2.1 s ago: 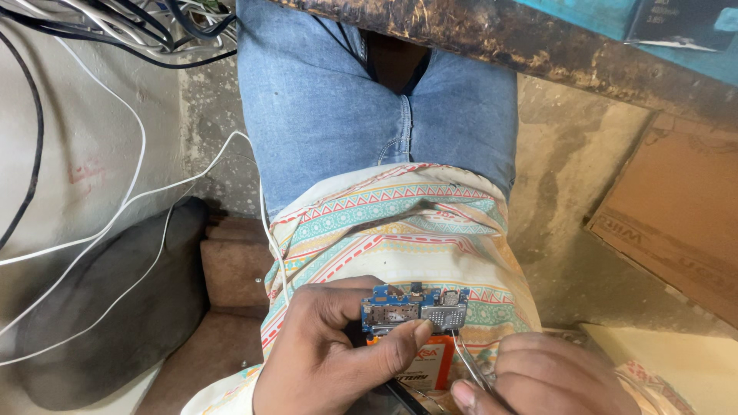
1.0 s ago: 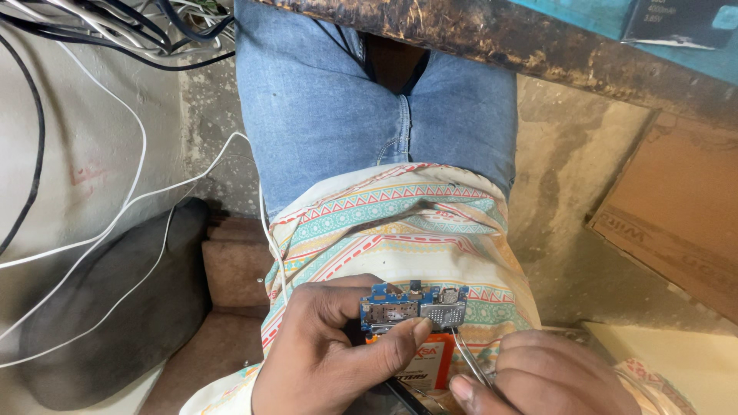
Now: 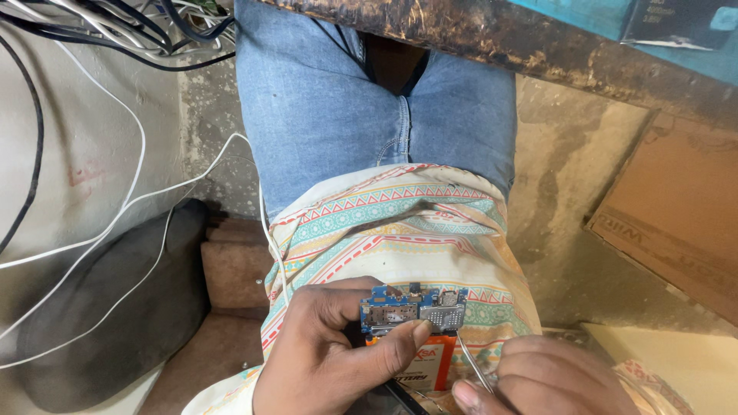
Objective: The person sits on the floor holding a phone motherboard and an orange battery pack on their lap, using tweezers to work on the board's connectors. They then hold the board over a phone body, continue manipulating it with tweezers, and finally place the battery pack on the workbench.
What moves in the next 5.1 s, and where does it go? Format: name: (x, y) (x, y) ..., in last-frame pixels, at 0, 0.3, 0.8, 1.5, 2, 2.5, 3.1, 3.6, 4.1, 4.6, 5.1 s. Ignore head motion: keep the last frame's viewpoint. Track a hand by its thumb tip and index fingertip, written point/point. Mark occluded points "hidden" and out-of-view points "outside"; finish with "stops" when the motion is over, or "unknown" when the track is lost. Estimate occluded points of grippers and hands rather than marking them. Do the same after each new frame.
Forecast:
metal tweezers: (485, 383) (480, 381) (479, 381) (485, 372) (475, 362) (474, 360) stops
right hand: (465, 398)/(488, 388) (464, 399)/(481, 388) (462, 396)/(480, 386) (472, 392)/(476, 378) (464, 376)/(471, 358) (469, 388)/(481, 367) (464, 383)/(468, 368) (468, 394)/(473, 368) (472, 398)/(479, 371) stops

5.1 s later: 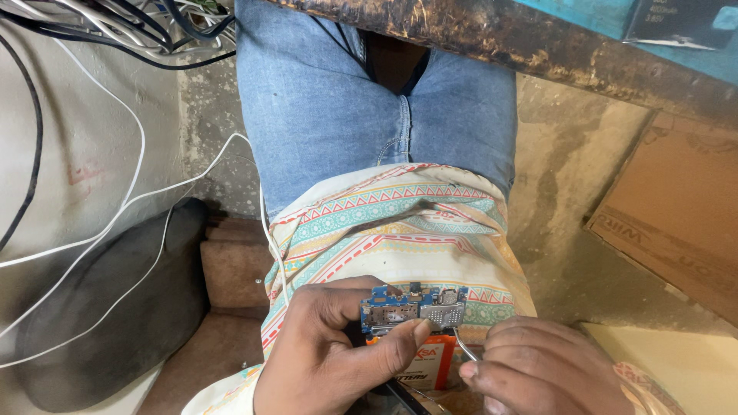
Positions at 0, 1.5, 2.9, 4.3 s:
metal tweezers: (474, 357) (474, 357) (473, 355) (555, 275)
right hand: (475, 394)/(486, 368) (475, 393)/(485, 368) (474, 388)/(484, 365) (516, 267)/(522, 261)

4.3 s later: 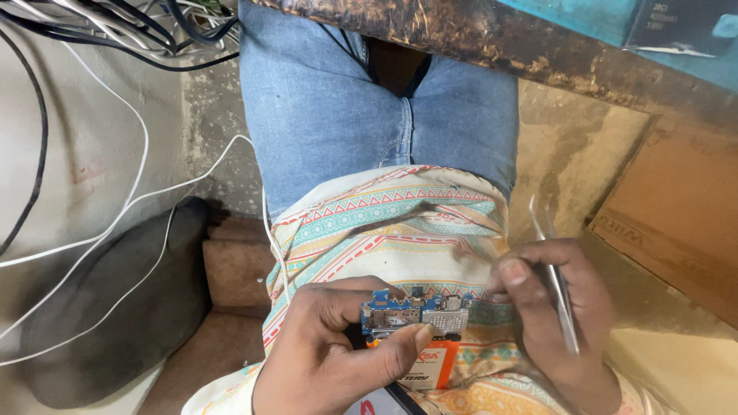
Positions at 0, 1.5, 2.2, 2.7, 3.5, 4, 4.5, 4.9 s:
blue phone motherboard: (416, 314) (418, 313) (413, 313) (414, 316) (412, 304) (418, 303) (415, 282) (415, 259)
orange battery pack: (423, 364) (426, 371) (422, 371) (425, 376) (423, 354) (427, 351) (427, 336) (427, 322)
metal tweezers: (555, 280) hidden hidden outside outside stops
phone body with itel screen: (386, 403) (384, 403) (380, 404) (381, 410) (382, 398) (391, 405) (398, 403) outside
left hand: (419, 342)/(427, 333) (424, 345)/(430, 339) (420, 343)/(428, 336) (421, 346)/(430, 337) (420, 332)/(428, 322) (430, 332)/(431, 329) (428, 314)/(434, 308) (428, 297)/(446, 276)
right hand: (516, 272)/(522, 266) outside outside outside (435, 368)/(430, 341) (439, 363)/(439, 340) (439, 340)/(431, 323) (432, 316)/(423, 293)

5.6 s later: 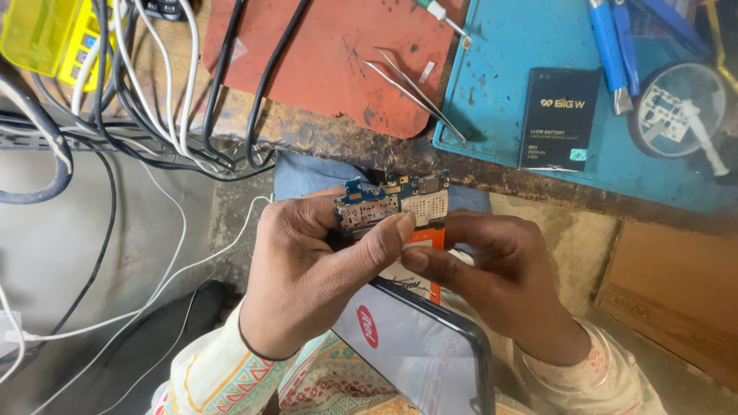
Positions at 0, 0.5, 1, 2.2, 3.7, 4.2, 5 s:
blue phone motherboard: (392, 203) (389, 100) (381, 66) (381, 65) (377, 70) stops
orange battery pack: (413, 263) (408, 163) (399, 129) (408, 133) (402, 133) stops
phone body with itel screen: (411, 348) (406, 241) (393, 201) (388, 202) stops
left hand: (402, 227)/(399, 237) (400, 121)/(397, 140) (392, 85)/(392, 97) (385, 86)/(385, 99) stops
right hand: (416, 263)/(415, 253) (416, 165)/(403, 157) (405, 126)/(395, 117) (409, 132)/(405, 122) (406, 133)/(400, 123) stops

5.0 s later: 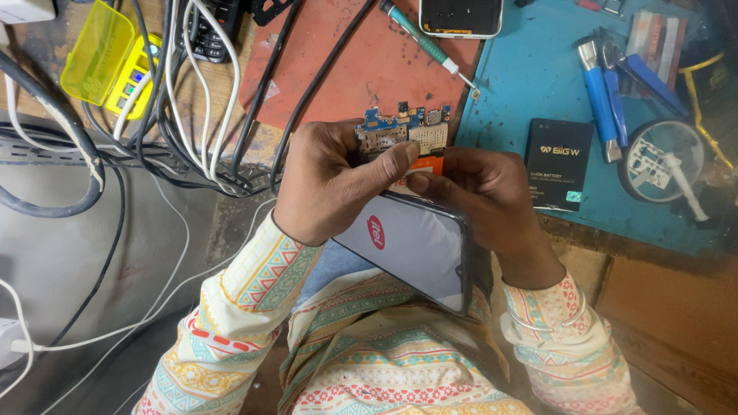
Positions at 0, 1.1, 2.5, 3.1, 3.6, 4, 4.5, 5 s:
blue phone motherboard: (402, 131) (401, 135) (401, 137) (390, 145) (371, 150) (357, 153) (352, 152) (403, 147)
orange battery pack: (416, 179) (414, 182) (413, 183) (403, 191) (401, 204) (399, 208) (402, 212) (413, 190)
phone body with itel screen: (405, 247) (405, 250) (403, 250) (392, 250) (375, 254) (359, 257) (350, 251) (405, 256)
left hand: (410, 151)/(411, 154) (410, 154)/(405, 162) (408, 155)/(407, 158) (399, 163)/(396, 170) (379, 170)/(378, 169) (363, 171)/(360, 169) (359, 172)/(356, 163) (411, 165)/(408, 159)
right hand: (422, 180)/(415, 166) (418, 184)/(412, 175) (418, 187)/(409, 172) (407, 188)/(397, 181) (407, 197)/(396, 185) (402, 200)/(393, 190) (404, 201)/(394, 190) (416, 192)/(402, 181)

